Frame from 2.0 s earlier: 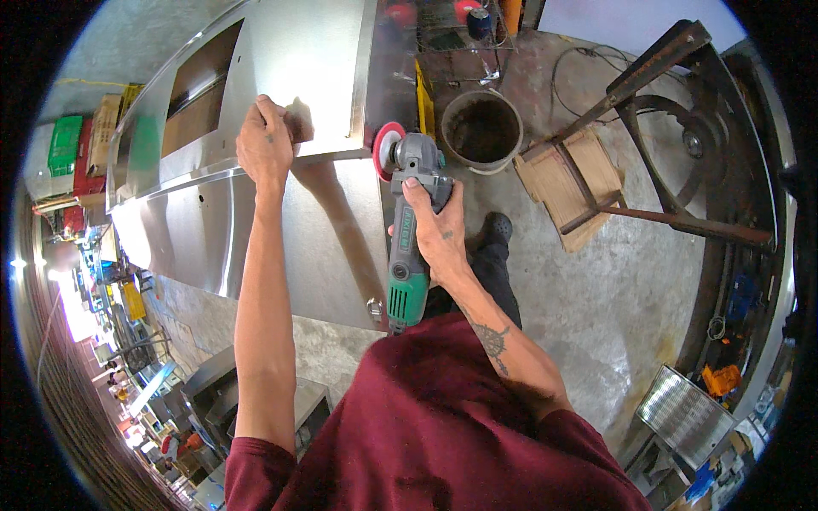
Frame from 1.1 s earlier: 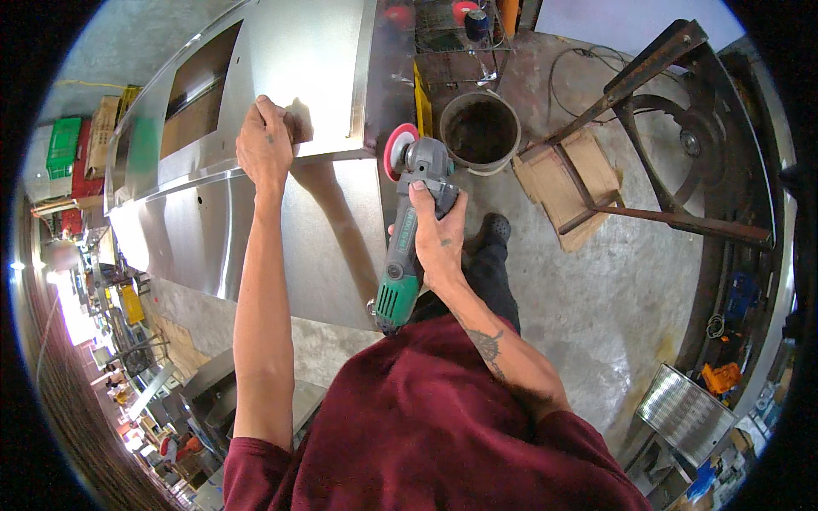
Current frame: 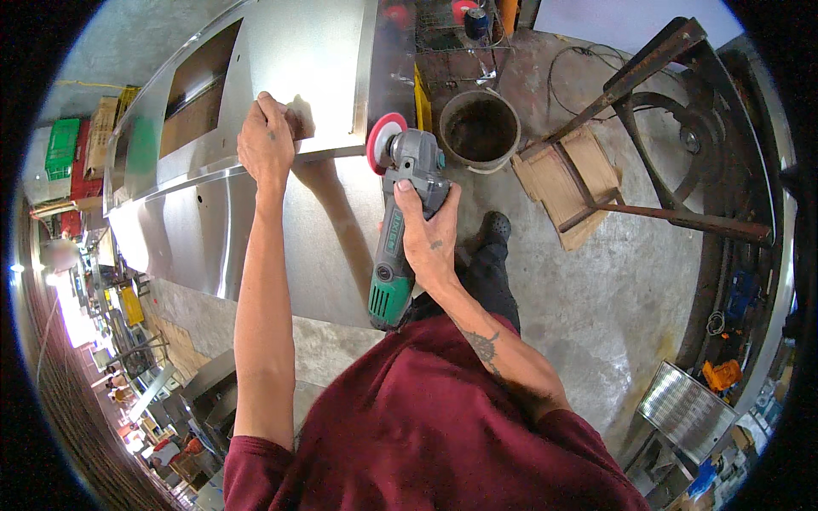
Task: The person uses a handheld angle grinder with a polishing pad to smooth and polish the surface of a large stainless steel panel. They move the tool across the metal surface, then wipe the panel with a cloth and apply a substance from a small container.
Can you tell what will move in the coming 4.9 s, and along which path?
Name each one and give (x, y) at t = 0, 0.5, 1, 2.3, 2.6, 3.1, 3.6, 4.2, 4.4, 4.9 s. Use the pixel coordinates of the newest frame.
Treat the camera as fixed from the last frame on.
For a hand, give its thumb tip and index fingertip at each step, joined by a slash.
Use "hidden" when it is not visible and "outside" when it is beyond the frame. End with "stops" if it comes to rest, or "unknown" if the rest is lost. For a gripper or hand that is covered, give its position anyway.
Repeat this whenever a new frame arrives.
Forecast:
right hand: (399, 184)/(423, 186) (408, 179)/(434, 183) (402, 179)/(432, 181) (398, 179)/(439, 175) (399, 180)/(439, 178) (398, 176)/(438, 171) (401, 178)/(430, 175) (406, 180)/(429, 181) (404, 176)/(428, 174) (403, 176)/(430, 173)

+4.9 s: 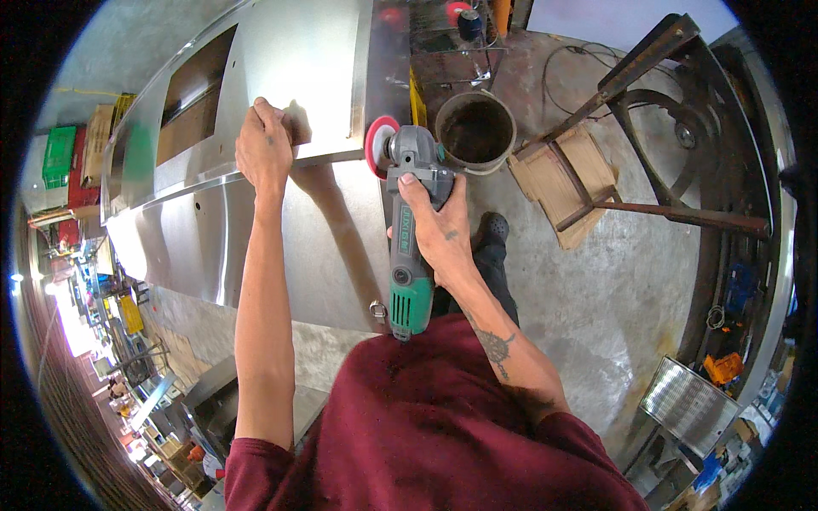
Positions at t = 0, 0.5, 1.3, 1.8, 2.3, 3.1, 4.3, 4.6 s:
green and grey angle grinder with pink pad: (409, 222) (423, 220) (456, 219) (456, 213) (462, 218) (481, 188) (508, 181) (502, 199)
left hand: (261, 101)/(280, 121) (260, 100)/(280, 118) (349, 123)/(338, 118) (334, 87)/(326, 97) (308, 59)/(311, 61) (401, 206)/(345, 209) (540, 279)/(500, 233) (514, 293)/(489, 250)
right hand: (402, 178)/(428, 175) (425, 173)/(440, 179) (467, 164)/(474, 178) (464, 160)/(471, 175) (473, 167)/(479, 178) (476, 136)/(482, 148) (499, 133)/(503, 146) (498, 146)/(496, 159)

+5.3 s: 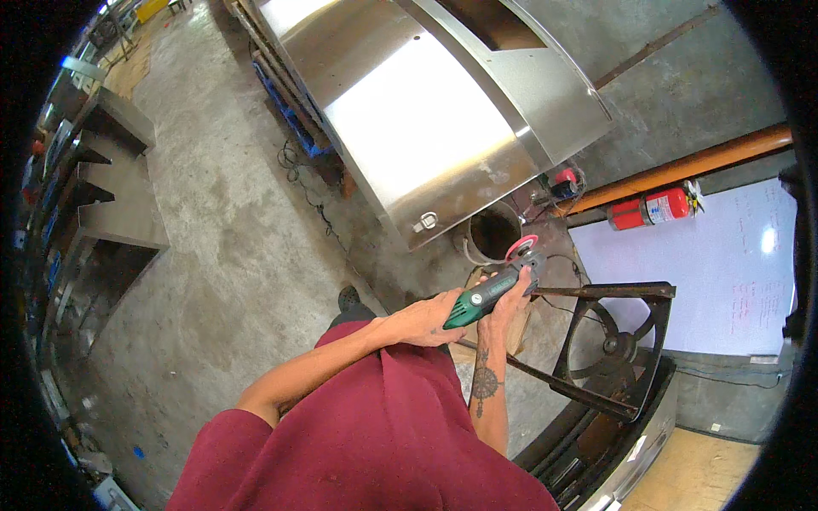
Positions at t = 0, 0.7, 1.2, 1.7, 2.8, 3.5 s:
green and grey angle grinder with pink pad: (493, 287) (313, 182) (218, 96) (212, 110) (317, 183) (369, 152)
left hand: (463, 335)/(465, 293) (337, 259)/(321, 227) (229, 155)/(194, 139) (195, 148)/(187, 123) (257, 68)/(258, 60) (259, 62)/(260, 55)
right hand: (527, 269)/(511, 271) (322, 156)/(309, 169) (197, 107)/(214, 103) (198, 120)/(203, 127) (316, 171)/(322, 177) (363, 153)/(359, 153)

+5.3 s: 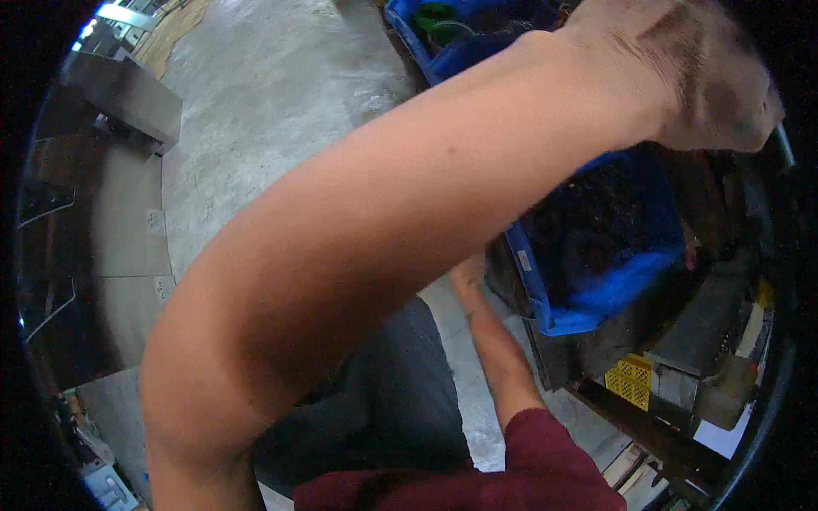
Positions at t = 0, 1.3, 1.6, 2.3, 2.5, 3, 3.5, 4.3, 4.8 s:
clear safety glasses: hidden hidden hidden (482, 397) (549, 432) (624, 427) (643, 373) hidden hidden

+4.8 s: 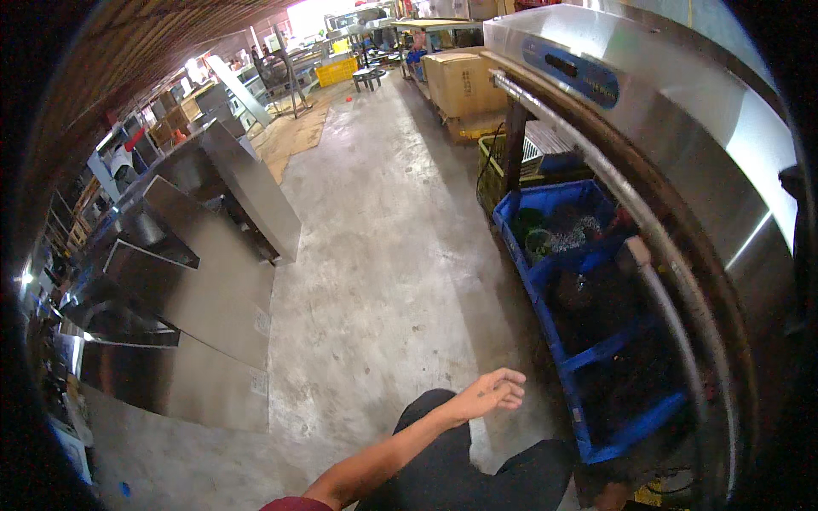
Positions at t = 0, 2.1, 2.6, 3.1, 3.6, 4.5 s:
small bottle with red label: hidden (604, 150) outside outside outside outside
right hand: (595, 496)/(612, 478) (584, 220)/(579, 106) outside outside (612, 25)/(623, 30) (551, 11)/(554, 8)

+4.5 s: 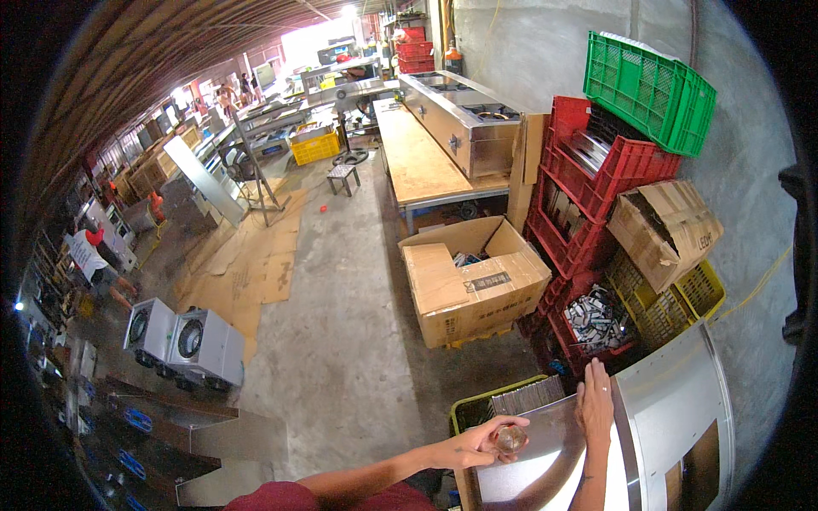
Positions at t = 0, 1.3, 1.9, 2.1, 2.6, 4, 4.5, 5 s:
small bottle with red label: (509, 441) (504, 404) (452, 406) (456, 404) (444, 401) (493, 426) outside outside
left hand: (489, 461)/(525, 422) (497, 428)/(514, 383) (454, 428)/(459, 383) (456, 426)/(461, 383) (441, 421)/(452, 382) (487, 447)/(504, 397) outside outside
right hand: (578, 390)/(588, 368) outside (571, 415)/(588, 396) (559, 373)/(571, 355) (596, 380)/(600, 391) (571, 426)/(590, 407) unknown

